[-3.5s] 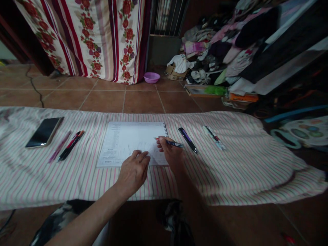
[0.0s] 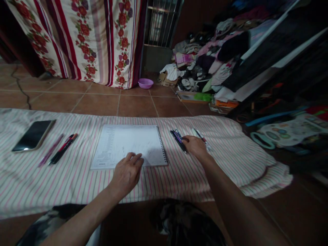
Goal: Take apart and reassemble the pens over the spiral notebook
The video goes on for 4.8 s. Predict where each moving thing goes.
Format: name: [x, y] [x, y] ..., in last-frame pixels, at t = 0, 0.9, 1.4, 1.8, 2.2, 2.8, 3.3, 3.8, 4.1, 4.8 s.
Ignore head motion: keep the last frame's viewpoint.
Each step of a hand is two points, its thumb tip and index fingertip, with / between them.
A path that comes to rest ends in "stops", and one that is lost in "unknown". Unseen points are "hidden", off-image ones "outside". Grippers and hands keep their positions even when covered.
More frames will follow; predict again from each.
blue pen: [180, 137] [158, 130] [160, 123] [161, 134] [176, 128] [167, 131] [196, 130] [189, 139] [199, 136] [181, 134]
right hand: [183, 140]/[182, 140] [161, 132]/[161, 128] [160, 127]/[160, 124] [162, 129]/[162, 126] [171, 127]/[171, 126] [161, 131]/[158, 133] [190, 127]/[186, 124] [187, 144]/[184, 133] [196, 139]/[195, 136] [182, 138]/[184, 139]

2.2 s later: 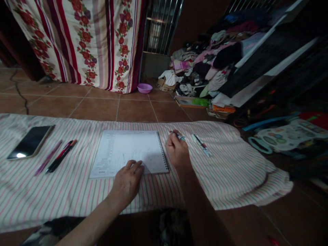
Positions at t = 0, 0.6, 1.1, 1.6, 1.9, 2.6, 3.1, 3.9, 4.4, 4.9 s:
blue pen: [178, 136] [168, 139] [197, 138] [189, 146] [199, 143] [181, 141] stops
black pen with orange top: [64, 156] [64, 156] [64, 156] [64, 156] [64, 156] [64, 156] [64, 156] [64, 156] [66, 146] [68, 146]
left hand: [137, 174]/[144, 168] [138, 174]/[145, 168] [138, 174]/[144, 168] [137, 175]/[144, 167] [137, 175]/[144, 167] [136, 175]/[144, 167] [138, 174]/[144, 168] [69, 154]/[69, 152] [71, 153]/[71, 152] [73, 152]/[73, 148]
right hand: [172, 134]/[172, 132] [162, 137]/[159, 139] [191, 133]/[186, 130] [188, 150]/[184, 139] [196, 145]/[195, 142] [182, 144]/[184, 145] [181, 143]/[182, 144] [158, 139]/[157, 137] [137, 152]/[134, 151] [131, 154]/[127, 153]

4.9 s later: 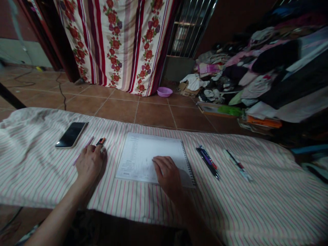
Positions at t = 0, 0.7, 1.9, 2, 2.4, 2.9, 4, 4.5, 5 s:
black pen with orange top: [100, 146] [113, 145] [162, 164] stops
left hand: [102, 151]/[101, 147] [113, 150]/[113, 142] [162, 168]/[162, 166] [163, 169]/[161, 165] [161, 170]/[162, 165] [161, 169]/[164, 169] [160, 168]/[160, 163] stops
right hand: [155, 163]/[150, 161] [158, 160]/[154, 159] [162, 157]/[162, 161] [162, 158]/[162, 163] [163, 157]/[163, 165] [163, 157]/[165, 165] [165, 156]/[159, 154] [163, 157]/[160, 159] [164, 157]/[164, 164]

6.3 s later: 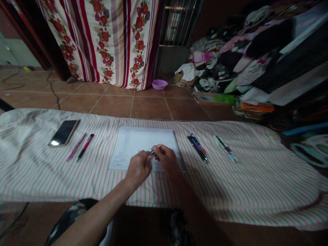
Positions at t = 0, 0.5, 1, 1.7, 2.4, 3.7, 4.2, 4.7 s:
left hand: [150, 156]/[153, 159] [150, 156]/[155, 160] [145, 147]/[154, 157] [147, 155]/[154, 159] [150, 155]/[149, 162] [155, 157]/[153, 164] [149, 157]/[152, 157] [153, 157]/[156, 162]
right hand: [153, 146]/[155, 154] [153, 146]/[154, 153] [156, 144]/[153, 150] [156, 143]/[153, 148] [153, 144]/[150, 149] [154, 146]/[152, 152] [154, 144]/[150, 150] [155, 145]/[152, 152]

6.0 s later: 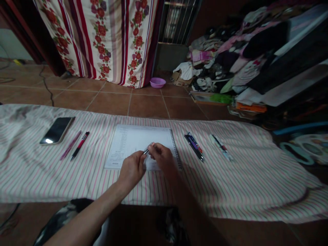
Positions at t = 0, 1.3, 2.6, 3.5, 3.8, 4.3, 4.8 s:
right hand: [149, 146]/[150, 153] [152, 143]/[151, 140] [150, 144]/[151, 141] [151, 145]/[148, 143] [151, 144]/[152, 144] [151, 144]/[151, 139] [153, 146]/[151, 140]

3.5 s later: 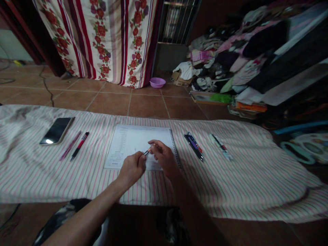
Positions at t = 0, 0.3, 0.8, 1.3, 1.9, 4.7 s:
right hand: [151, 145]/[148, 143] [151, 144]/[151, 144] [151, 144]/[151, 139] [153, 146]/[150, 140] [155, 143]/[155, 139] [179, 144]/[178, 143]

